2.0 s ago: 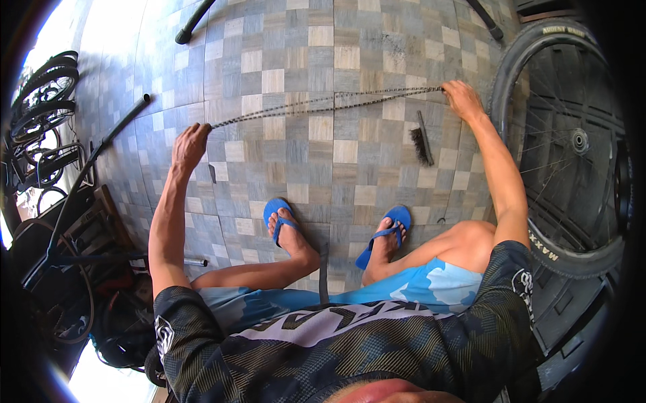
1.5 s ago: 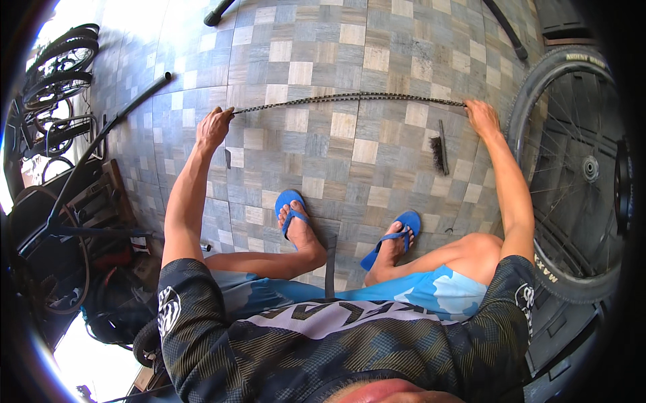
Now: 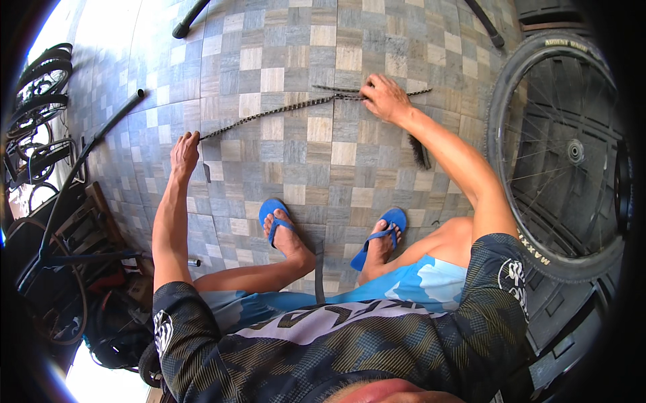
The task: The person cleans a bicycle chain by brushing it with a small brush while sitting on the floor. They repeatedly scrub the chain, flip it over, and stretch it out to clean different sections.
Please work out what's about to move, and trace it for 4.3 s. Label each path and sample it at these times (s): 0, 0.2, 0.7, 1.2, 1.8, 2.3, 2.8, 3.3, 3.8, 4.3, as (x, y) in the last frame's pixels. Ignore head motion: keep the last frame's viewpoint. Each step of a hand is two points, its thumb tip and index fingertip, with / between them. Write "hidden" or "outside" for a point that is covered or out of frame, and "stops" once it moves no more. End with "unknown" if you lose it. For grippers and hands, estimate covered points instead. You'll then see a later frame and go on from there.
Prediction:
bicycle chain: (315, 102) (315, 105) (312, 108) (314, 99) (311, 96) (308, 92) (311, 87) (311, 89) (322, 106) (336, 105)
left hand: (194, 140)/(196, 139) (193, 140)/(194, 138) (190, 140)/(192, 136) (198, 136)/(200, 132) (201, 132)/(204, 128) (201, 133)/(203, 130) (203, 132)/(204, 130) (206, 132)/(207, 129) (211, 144)/(212, 142) (260, 147)/(257, 132)
right hand: (365, 105)/(363, 92) (385, 97)/(396, 90) (419, 108)/(424, 97) (435, 82)/(434, 77) (426, 82)/(429, 73) (418, 64)/(422, 60) (423, 71)/(420, 66) (419, 81)/(418, 70) (428, 95)/(428, 91) (406, 147)/(418, 144)

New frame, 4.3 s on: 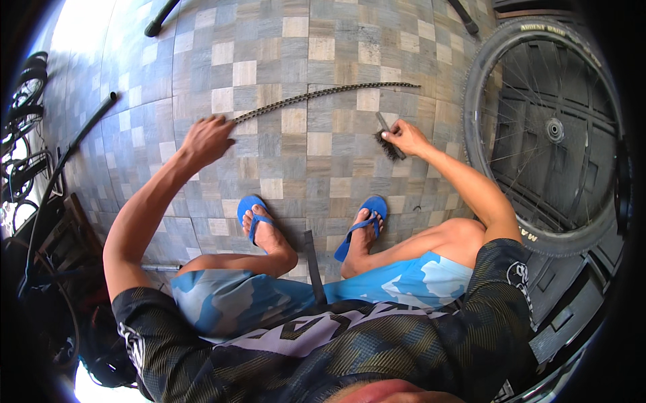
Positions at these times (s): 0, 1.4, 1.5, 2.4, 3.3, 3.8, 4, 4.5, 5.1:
bicycle chain: (308, 96) (281, 109) (279, 111) (291, 109) stops
small bristle brush: (390, 139) (281, 113) (271, 114) (302, 103) (350, 81) (407, 87) (283, 107) (341, 82) (329, 80)
left hand: (233, 143)/(230, 128) (228, 133)/(220, 116) (228, 134)/(221, 118) (228, 135)/(223, 132) stops
right hand: (381, 134)/(393, 131) (285, 117)/(286, 113) (276, 116)/(276, 112) (303, 104)/(299, 102) (353, 86)/(349, 81) (411, 93)/(398, 84) (291, 105)/(287, 103) (351, 88)/(343, 81) (335, 82)/(332, 82)

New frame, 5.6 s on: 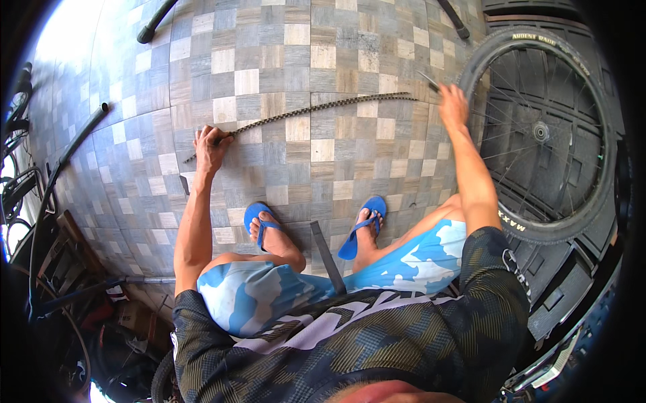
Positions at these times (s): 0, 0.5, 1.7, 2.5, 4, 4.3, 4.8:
bicycle chain: (301, 111) (294, 110) (292, 113) (287, 111) (282, 112) (288, 110) (289, 110)
small bristle brush: (433, 86) (412, 94) (439, 91) (332, 104) (363, 98) (421, 100) (340, 156)
left hand: (231, 139)/(225, 136) (213, 143)/(210, 139) (215, 142)/(211, 139) (212, 144)/(207, 142) (209, 145)/(204, 143) (215, 141)/(210, 137) (212, 141)/(207, 138)
right hand: (428, 89)/(425, 83) (411, 99)/(406, 91) (435, 97)/(429, 87) (337, 97)/(339, 91) (361, 92)/(358, 89) (421, 103)/(419, 95) (393, 101)/(394, 96)

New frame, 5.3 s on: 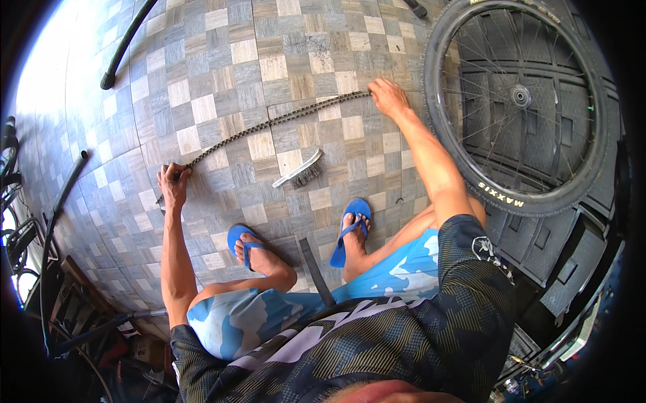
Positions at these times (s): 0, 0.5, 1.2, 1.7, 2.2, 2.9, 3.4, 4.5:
small bristle brush: (301, 171) (301, 171) (301, 171) (290, 177) (291, 178) (262, 154) (232, 124) (297, 109)
left hand: (188, 171)/(184, 169) (188, 170)/(183, 170) (189, 171)/(183, 171) (198, 170)/(187, 150) (284, 179)/(284, 168) (262, 173)/(259, 170) (231, 161)/(227, 152) (183, 176)/(183, 169)
right hand: (373, 91)/(372, 87) (375, 81)/(375, 77) (381, 79)/(380, 71) (313, 163)/(305, 157) (311, 156)/(310, 149) (308, 108)/(305, 109) (244, 133)/(251, 130) (298, 111)/(298, 110)

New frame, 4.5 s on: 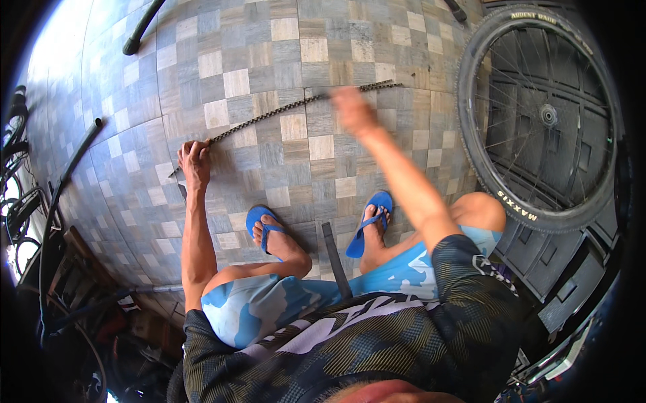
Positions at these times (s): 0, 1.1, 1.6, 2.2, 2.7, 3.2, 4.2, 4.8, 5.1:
bicycle chain: (283, 109) (273, 113) (274, 109) (268, 110) (274, 108) (278, 108) (275, 98) (284, 102) (281, 104)
small bristle brush: (331, 96) (281, 112) (344, 125) (327, 151) stops
left hand: (204, 152)/(205, 145) (205, 147)/(205, 142) (204, 149)/(200, 135) (181, 173)/(175, 164) (166, 161)/(167, 156) (172, 155)/(170, 153) (172, 158)/(171, 154) (169, 163)/(168, 158) (171, 166)/(169, 158)
right hand: (332, 98)/(330, 96) (296, 102)/(299, 106) (357, 122)/(355, 113) (379, 87)/(378, 77) (385, 83)/(385, 84) (390, 84)/(392, 86) (402, 53)/(399, 55) (393, 73)/(395, 70) (385, 86)/(387, 76)

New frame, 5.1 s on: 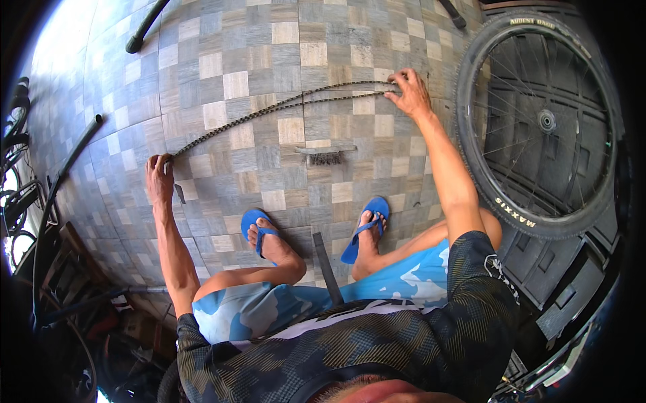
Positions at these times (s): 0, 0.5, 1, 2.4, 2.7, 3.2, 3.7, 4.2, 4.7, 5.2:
bicycle chain: (283, 105) (284, 107) (284, 107) (283, 110) (265, 116) (278, 111) (283, 109) stops
small bristle brush: (325, 154) (325, 154) (324, 153) (372, 78) (256, 118) (251, 121) (306, 97) (400, 64) (417, 66) (421, 69)
left hand: (169, 162)/(168, 155) (169, 162)/(167, 155) (303, 158)/(304, 139) (222, 143)/(220, 138) (220, 142)/(217, 137) (222, 139)/(218, 134) (221, 140)/(217, 137) (215, 143)/(212, 138) stops
right hand: (388, 91)/(391, 82) (393, 89)/(396, 83) (331, 154)/(328, 141) (382, 85)/(373, 77) (268, 109)/(272, 108) (261, 111)/(263, 111) (318, 88)/(312, 87) (407, 70)/(403, 61) (415, 70)/(408, 64) (421, 74)/(415, 65)

